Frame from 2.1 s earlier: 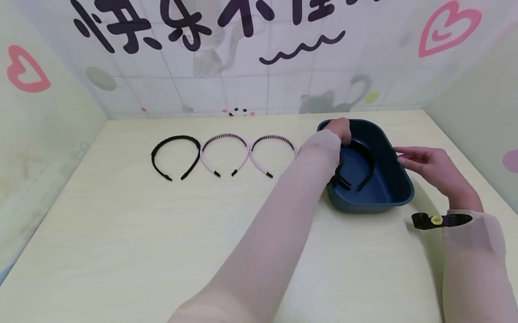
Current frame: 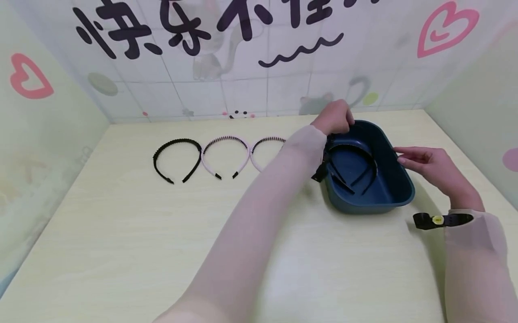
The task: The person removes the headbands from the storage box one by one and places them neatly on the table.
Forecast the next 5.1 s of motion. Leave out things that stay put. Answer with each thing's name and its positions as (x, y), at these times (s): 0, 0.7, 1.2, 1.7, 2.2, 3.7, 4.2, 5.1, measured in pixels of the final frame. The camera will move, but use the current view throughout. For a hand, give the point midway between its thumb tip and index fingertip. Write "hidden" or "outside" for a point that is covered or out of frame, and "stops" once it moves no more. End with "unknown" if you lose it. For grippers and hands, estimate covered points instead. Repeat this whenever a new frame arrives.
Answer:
black toothed headband: (351, 153) (344, 137) (329, 127) (303, 125) (270, 129) (186, 166) (174, 185) (171, 211)
left hand: (337, 129) (330, 111) (312, 101) (286, 97) (252, 101) (166, 137) (153, 158) (151, 185)

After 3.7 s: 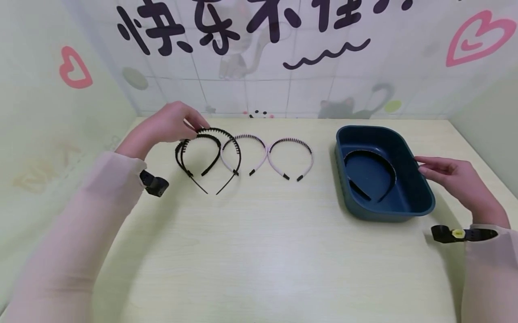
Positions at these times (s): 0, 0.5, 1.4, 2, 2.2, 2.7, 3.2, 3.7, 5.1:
black toothed headband: (210, 160) (197, 177) (192, 202) stops
left hand: (193, 131) (179, 150) (175, 176) (172, 180) (173, 179) (174, 178) (197, 163) (246, 157) (331, 151)

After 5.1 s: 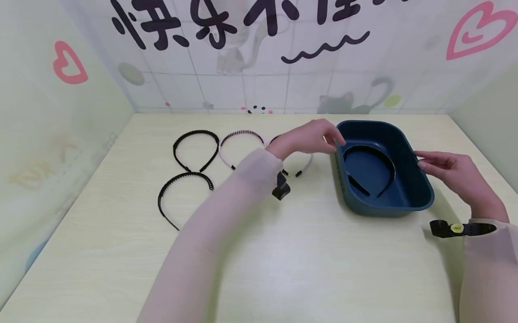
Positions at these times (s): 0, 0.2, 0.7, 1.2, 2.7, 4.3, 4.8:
left hand: (330, 147) (338, 146) (353, 142) (365, 142) (366, 143) (367, 142) (366, 137)

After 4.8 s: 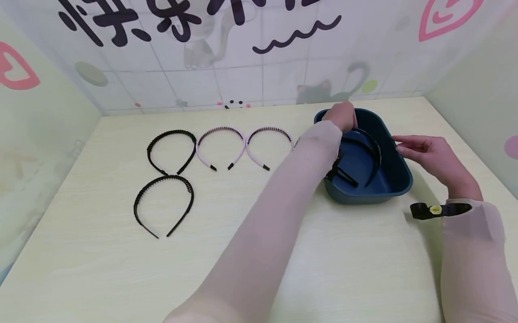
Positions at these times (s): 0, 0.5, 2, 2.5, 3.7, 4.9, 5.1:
black toothed headband with pale side decorations: (355, 156) (359, 150) (304, 135) (279, 150) (236, 179) (221, 201) (221, 202)
left hand: (344, 127) (344, 113) (284, 101) (260, 116) (222, 149) (207, 171) (206, 172)

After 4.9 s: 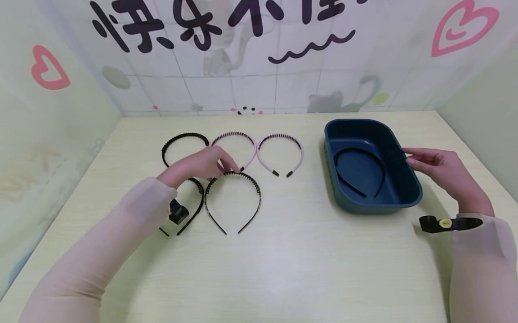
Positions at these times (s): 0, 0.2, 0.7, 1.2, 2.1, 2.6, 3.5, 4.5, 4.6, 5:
left hand: (220, 173) (219, 174) (220, 178) (220, 179) (234, 167) (254, 162) (290, 156) (336, 148) (341, 148) (353, 145)

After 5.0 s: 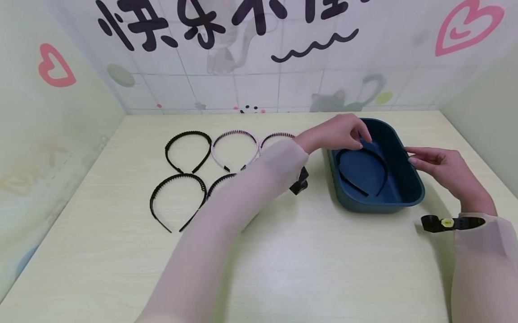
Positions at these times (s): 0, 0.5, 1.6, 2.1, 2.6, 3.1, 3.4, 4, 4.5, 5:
plain black headband: (361, 170) (361, 170) (361, 170) (361, 170) (361, 170) (361, 170) (364, 171) (365, 172) (367, 170) (370, 165)
left hand: (355, 144) (366, 140) (366, 136) (366, 143) (363, 145) (359, 143) (358, 141) (357, 140) (362, 137) (362, 132)

